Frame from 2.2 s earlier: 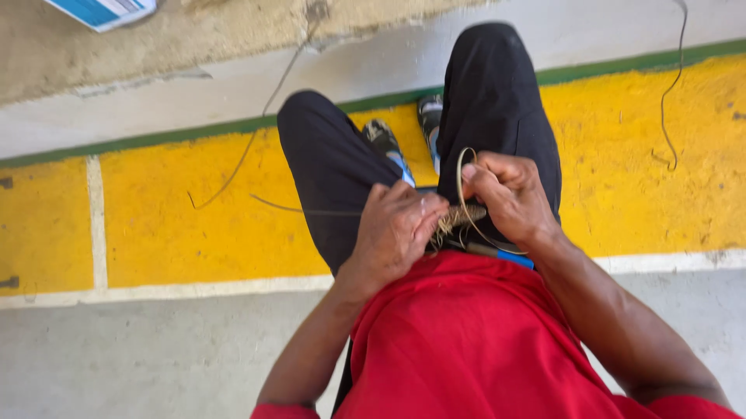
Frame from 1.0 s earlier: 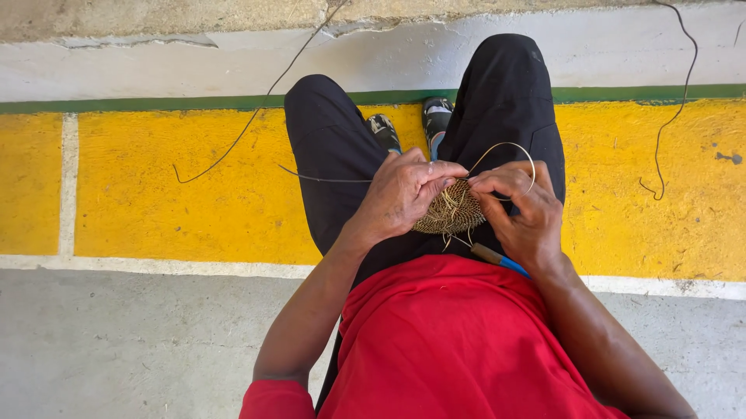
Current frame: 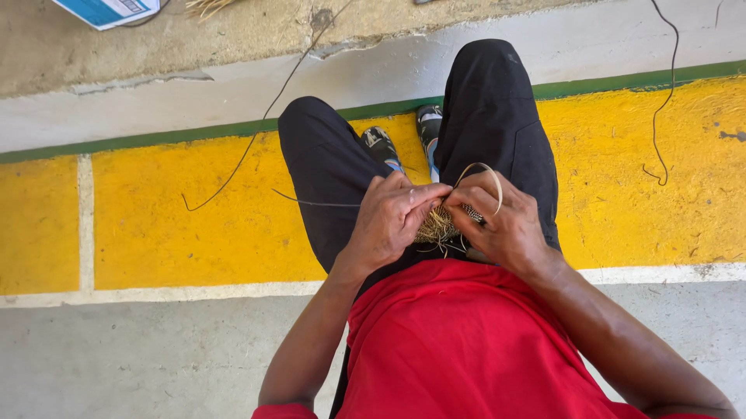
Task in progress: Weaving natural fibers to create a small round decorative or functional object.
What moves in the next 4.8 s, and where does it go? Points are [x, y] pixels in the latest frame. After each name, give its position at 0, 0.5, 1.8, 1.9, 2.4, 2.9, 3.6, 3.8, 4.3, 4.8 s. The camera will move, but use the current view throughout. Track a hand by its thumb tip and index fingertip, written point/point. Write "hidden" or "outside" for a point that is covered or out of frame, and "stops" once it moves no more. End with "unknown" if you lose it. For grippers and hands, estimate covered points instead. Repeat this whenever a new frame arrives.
round woven fiber disc: [444, 220] [446, 240] [447, 214] [449, 221] [459, 217] [450, 210] stops
pale weaving fiber strand: [486, 166] [474, 297] [459, 191] [456, 200] [443, 141] [468, 136] [475, 147] [474, 149] [461, 216] [449, 179]
left hand: [434, 202]/[446, 185] [431, 240]/[455, 221] [434, 208]/[447, 195] [435, 207]/[447, 195] [447, 201]/[460, 193] [433, 185]/[444, 178] [435, 185]/[447, 176] [437, 186]/[447, 174] [437, 189]/[449, 180] [435, 190]/[445, 184]
right hand: [449, 207]/[452, 199] [458, 223]/[447, 215] [458, 192]/[467, 199] [462, 193]/[460, 196] [435, 46]/[450, 72] [521, 146]/[501, 128] [463, 200]/[465, 192] [463, 197]/[464, 191] [454, 175]/[447, 172] [460, 168]/[451, 158]

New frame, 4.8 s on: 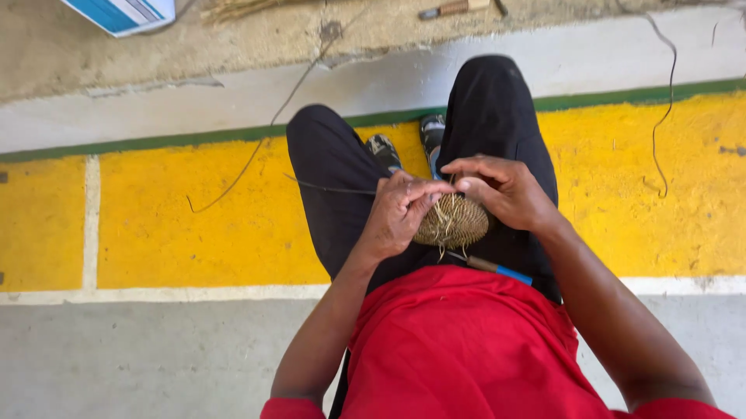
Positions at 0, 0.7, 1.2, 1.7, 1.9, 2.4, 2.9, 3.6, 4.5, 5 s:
pale weaving fiber strand: [452, 186] [461, 162] [468, 153] [466, 168] [464, 193] [458, 153] [455, 171] [475, 202] [476, 180] [480, 148]
right hand: [463, 176]/[455, 166] [460, 126]/[458, 132] [464, 200]/[466, 190] [459, 202]/[456, 193] [461, 208]/[455, 195] [475, 133]/[471, 134] [446, 162]/[453, 163] [481, 204]/[471, 178] [524, 207]/[509, 185] [466, 200]/[468, 191]

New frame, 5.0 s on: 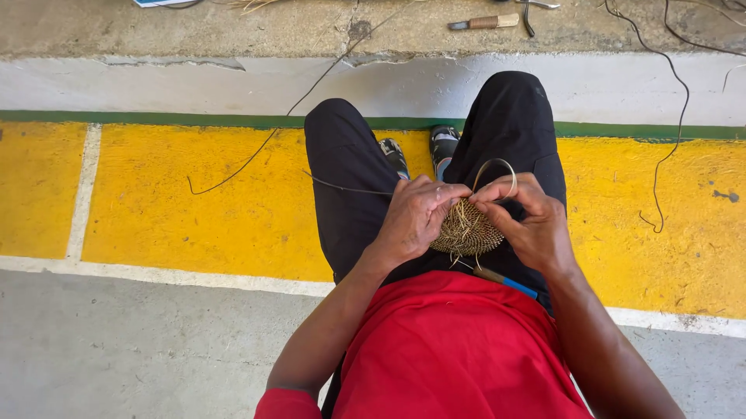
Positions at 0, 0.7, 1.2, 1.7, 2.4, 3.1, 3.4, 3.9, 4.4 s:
pale weaving fiber strand: [499, 161] [496, 183] [501, 192] [475, 243] [467, 249] [462, 195] [466, 157] [476, 168] [486, 186]
left hand: [451, 202]/[466, 191] [449, 204]/[466, 191] [450, 212]/[469, 194] [451, 213]/[470, 202] [449, 218]/[468, 211] [450, 216]/[467, 207] [451, 206]/[452, 200] [450, 205]/[453, 193] [461, 219]/[462, 206]
right hand: [479, 209]/[482, 201] [470, 210]/[475, 202] [469, 216]/[474, 206] [481, 201]/[473, 195] [469, 199]/[463, 197] [464, 182]/[464, 189] [470, 139]/[492, 162] [491, 142]/[486, 138] [479, 231]/[482, 216]

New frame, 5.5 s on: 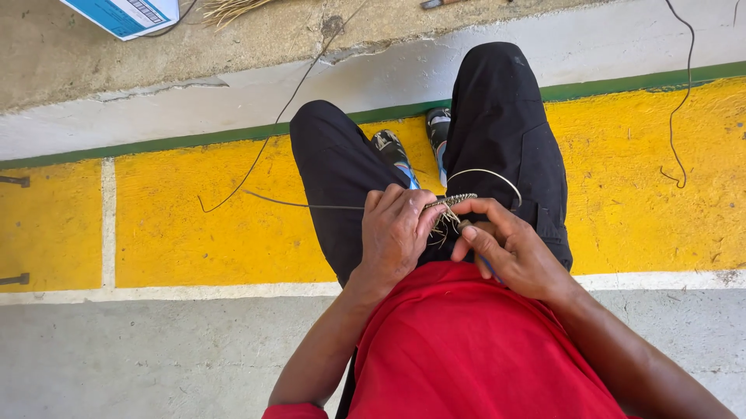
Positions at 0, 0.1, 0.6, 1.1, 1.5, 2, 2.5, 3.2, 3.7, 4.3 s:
pale weaving fiber strand: [487, 171] [484, 166] [479, 135] [480, 135] [481, 141] [482, 144] [482, 146] [473, 125] [480, 142] [478, 132]
blue-handled awl: [479, 247] [481, 258] [478, 229] [481, 236] [484, 239] [480, 233] [478, 235] [477, 233] [482, 241] [479, 240]
left hand: [444, 209]/[434, 201] [444, 213]/[435, 207] [440, 208]/[421, 189] [443, 207]/[434, 201] [444, 209]/[439, 203] [444, 213]/[441, 206] [445, 215]/[441, 203] stops
right hand: [467, 231]/[455, 210] [470, 231]/[453, 217] [463, 233]/[460, 199] [465, 237]/[457, 202] [466, 244]/[460, 209] [464, 237]/[454, 209] [462, 240]/[454, 208] stops

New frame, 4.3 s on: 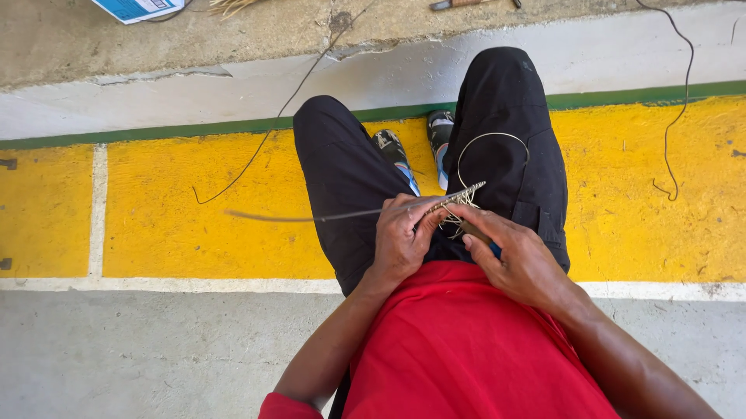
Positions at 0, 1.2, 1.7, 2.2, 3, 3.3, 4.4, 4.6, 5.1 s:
blue-handled awl: [484, 241] [475, 235] [492, 239] [491, 236] [483, 238] [480, 241] [474, 245] stops

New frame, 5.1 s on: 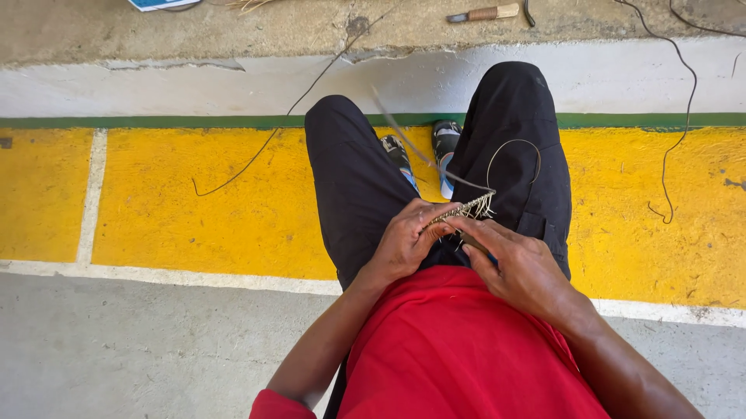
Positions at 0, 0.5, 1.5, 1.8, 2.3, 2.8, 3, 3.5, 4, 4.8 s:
round woven fiber disc: [459, 209] [437, 188] [454, 220] [442, 244] [442, 248] [460, 245] [460, 245] [470, 229] [459, 225] [459, 231]
pale weaving fiber strand: [511, 141] [491, 114] [509, 138] [493, 206] [490, 227] [499, 201] [473, 184] [518, 207] [495, 188] [499, 204]
blue-handled awl: [480, 249] [510, 263] [509, 281] stops
left hand: [450, 227]/[456, 199] [422, 183]/[427, 179] [424, 217]/[436, 209] [432, 259]/[426, 237] [443, 267]/[412, 262] [451, 246]/[465, 234] [457, 247]/[462, 235] [457, 215]/[477, 204] [447, 207]/[462, 195] [454, 217]/[467, 202]
right hand: [467, 252]/[457, 217] [493, 271]/[488, 232] [493, 213]/[492, 195] [474, 262]/[475, 245] [473, 272]/[475, 258] [464, 224]/[460, 219] [472, 205]/[473, 231] [552, 209]/[543, 207] [475, 219]/[480, 211] [465, 221]/[471, 214]

